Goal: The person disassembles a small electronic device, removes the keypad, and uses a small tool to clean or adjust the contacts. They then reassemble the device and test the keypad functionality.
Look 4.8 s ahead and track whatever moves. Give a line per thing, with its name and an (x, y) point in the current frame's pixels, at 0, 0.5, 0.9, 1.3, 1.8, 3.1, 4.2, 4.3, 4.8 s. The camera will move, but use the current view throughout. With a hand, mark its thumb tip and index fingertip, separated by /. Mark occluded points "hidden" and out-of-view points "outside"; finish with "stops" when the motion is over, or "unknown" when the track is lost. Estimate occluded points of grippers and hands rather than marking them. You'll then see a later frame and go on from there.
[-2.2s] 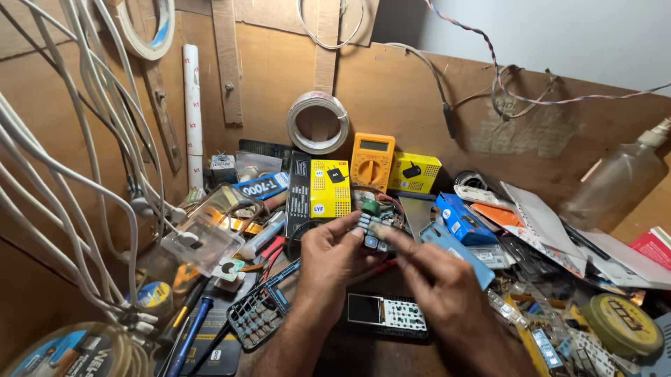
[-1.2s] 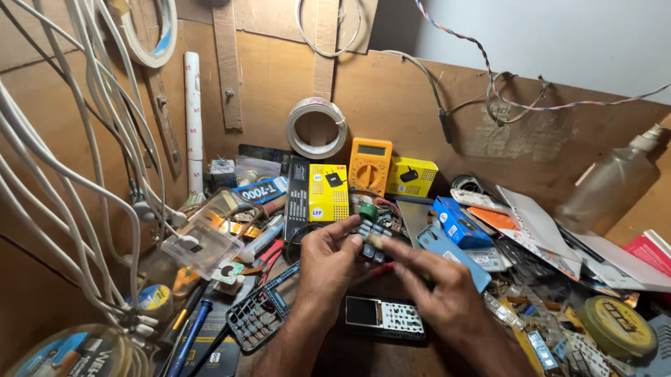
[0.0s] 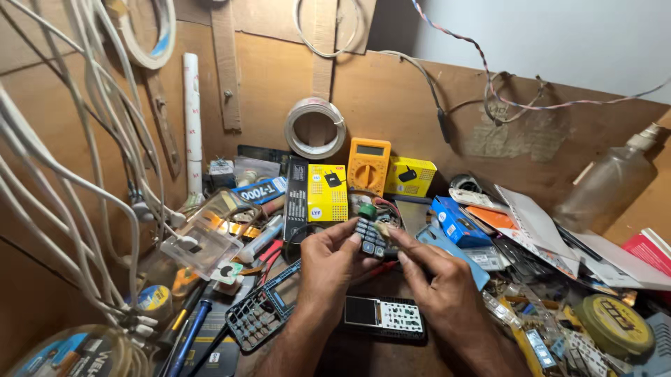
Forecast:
blue-grey rubber phone keypad: (370, 238) (362, 227) (361, 224) (370, 233) (376, 235) (373, 228) (365, 230) (366, 225) (349, 219)
small cleaning brush: (398, 246) (386, 256) (402, 243) (396, 246) (402, 242) (411, 237) (397, 244) (396, 233) (394, 245)
left hand: (358, 236)/(366, 223) (351, 229)/(351, 213) (350, 230)/(352, 220) (368, 237)/(374, 218) (373, 241)/(378, 224) (368, 235)/(374, 218) (360, 233)/(355, 212) (362, 232)/(357, 211) (354, 221)/(340, 202)
right hand: (399, 259)/(390, 228) (388, 275)/(376, 240) (403, 256)/(402, 224) (395, 255)/(390, 223) (399, 249)/(396, 218) (404, 251)/(406, 218) (397, 259)/(393, 226) (391, 242)/(388, 212) (393, 261)/(392, 229)

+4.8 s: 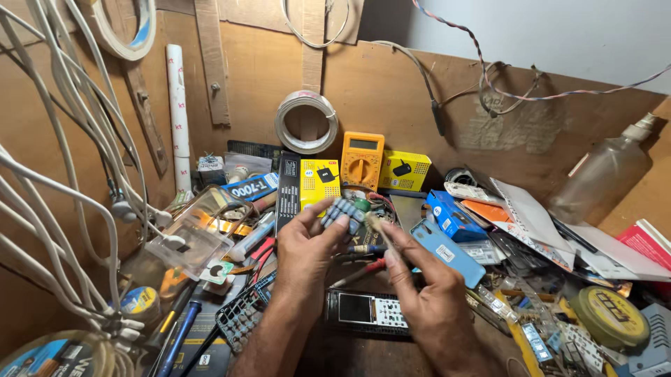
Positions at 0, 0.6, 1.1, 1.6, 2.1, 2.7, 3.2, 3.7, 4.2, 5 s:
blue-grey rubber phone keypad: (343, 216) (352, 225) (344, 221) (348, 225) (363, 227) (356, 227) (363, 236) (361, 235) (359, 240) (355, 234)
small cleaning brush: (388, 242) (380, 256) (412, 238) (387, 246) (393, 243) (382, 249) (388, 246) (386, 250) (378, 246) (381, 255)
left hand: (347, 218)/(333, 198) (345, 227)/(345, 213) (330, 219)/(335, 201) (336, 224)/(342, 203) (351, 223)/(359, 202) (344, 228)/(352, 210) (348, 232)/(357, 213) (354, 231)/(363, 212) (346, 231)/(354, 212) (342, 230)/(349, 210)
right hand: (388, 259)/(386, 225) (380, 268)/(373, 232) (407, 246)/(405, 215) (388, 260)/(376, 223) (395, 256)/(392, 226) (383, 262)/(375, 228) (388, 263)/(378, 227) (388, 263)/(381, 229) (381, 261)/(374, 230) (382, 266)/(372, 232)

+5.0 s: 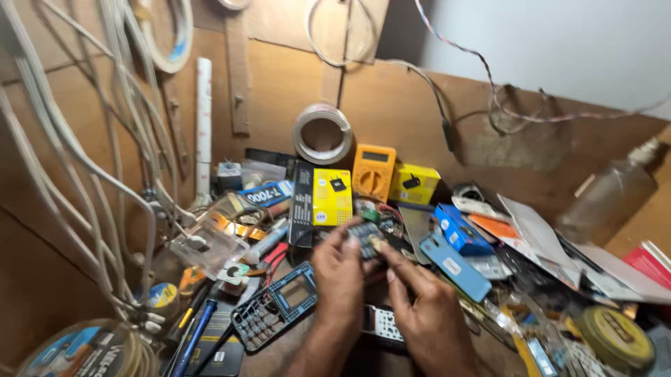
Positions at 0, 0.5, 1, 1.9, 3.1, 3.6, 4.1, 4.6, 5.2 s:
blue-grey rubber phone keypad: (365, 241) (358, 235) (368, 244) (379, 245) hidden hidden hidden hidden (440, 255)
small cleaning brush: (390, 262) (383, 260) (384, 246) (444, 238) (447, 225) (424, 217) (388, 213) (398, 227) (368, 245)
blue phone front housing: (276, 306) (276, 306) (276, 306) (276, 306) (305, 256) (394, 232) (378, 225) (357, 219) (340, 221)
left hand: (353, 236)/(360, 218) (352, 233)/(360, 217) (358, 243)/(365, 225) (363, 237)/(369, 222) (299, 257)/(297, 250) (381, 219)/(383, 208) (375, 227)/(378, 222) (338, 204)/(352, 200) (310, 200)/(350, 195)
right hand: (391, 273)/(382, 239) (387, 272)/(379, 241) (387, 261)/(380, 232) (444, 248)/(450, 225) (446, 239)/(451, 221) (424, 229)/(420, 198) (392, 224)/(385, 192) (395, 236)/(390, 206) (371, 256)/(360, 223)

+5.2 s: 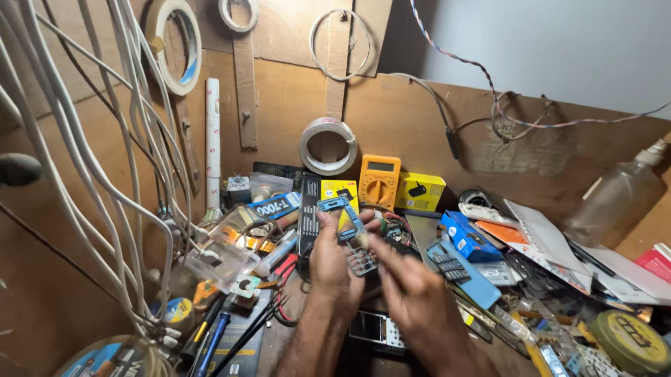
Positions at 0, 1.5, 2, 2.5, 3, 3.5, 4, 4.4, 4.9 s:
small cleaning brush: (377, 259) (371, 282) (399, 262) (394, 253) (409, 265) (397, 265) (379, 260) (386, 262) (391, 271)
left hand: (318, 215)/(358, 209) (314, 212)/(350, 202) (314, 214)/(352, 206) (317, 215)/(349, 206) (308, 213)/(324, 194) (326, 213)/(336, 198) (320, 215)/(333, 201) (314, 213)/(328, 197) (320, 217)/(330, 203)
right hand: (381, 270)/(369, 237) (375, 301)/(356, 275) (398, 273)/(385, 248) (395, 267)/(381, 233) (419, 281)/(404, 262) (406, 286)/(396, 262) (385, 278)/(371, 244) (390, 278)/(378, 243) (391, 283)/(376, 261)

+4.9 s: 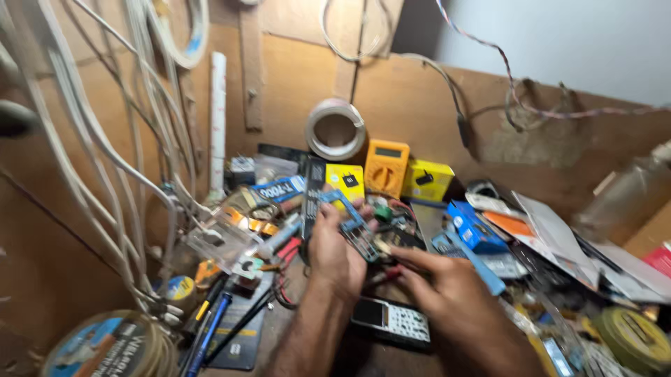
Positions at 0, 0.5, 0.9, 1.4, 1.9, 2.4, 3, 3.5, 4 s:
small cleaning brush: (399, 260) (406, 242) (392, 257) (388, 248) (391, 244) (386, 249) (395, 250) (390, 245) (398, 250)
left hand: (328, 202)/(339, 189) (335, 202)/(354, 192) (330, 202)/(332, 182) (329, 204)/(343, 184) (330, 206)/(355, 190) (328, 205)/(361, 191) (332, 207)/(352, 185) (331, 208)/(349, 186) (333, 204)/(345, 183)
right hand: (399, 272)/(385, 249) (414, 257)/(400, 235) (394, 274)/(386, 241) (389, 267)/(381, 232) (392, 256)/(384, 225) (387, 264)/(379, 230) (392, 261)/(384, 231) (394, 260)/(384, 230) (403, 272)/(392, 238)

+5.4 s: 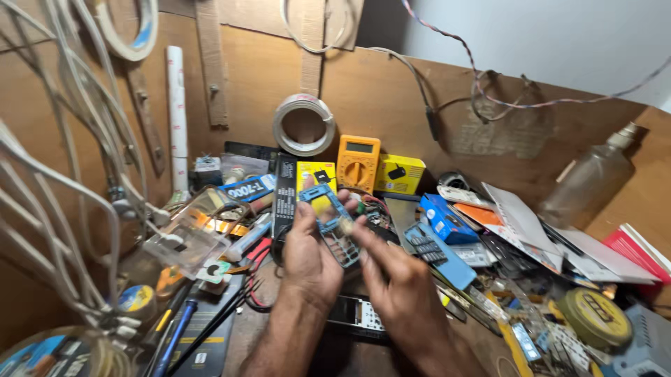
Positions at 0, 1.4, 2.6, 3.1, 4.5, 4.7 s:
blue phone front housing: (330, 224) (349, 226) (362, 232) stops
left hand: (294, 200)/(319, 177) (320, 202)/(340, 180) (328, 204)/(353, 186) (341, 207)/(370, 199) (333, 206)/(354, 189) (332, 209)/(352, 190)
right hand: (363, 256)/(353, 225) (368, 255)/(363, 222) (423, 221)/(440, 230) (333, 270)/(352, 207) (360, 241)/(356, 204) (358, 240)/(357, 208)

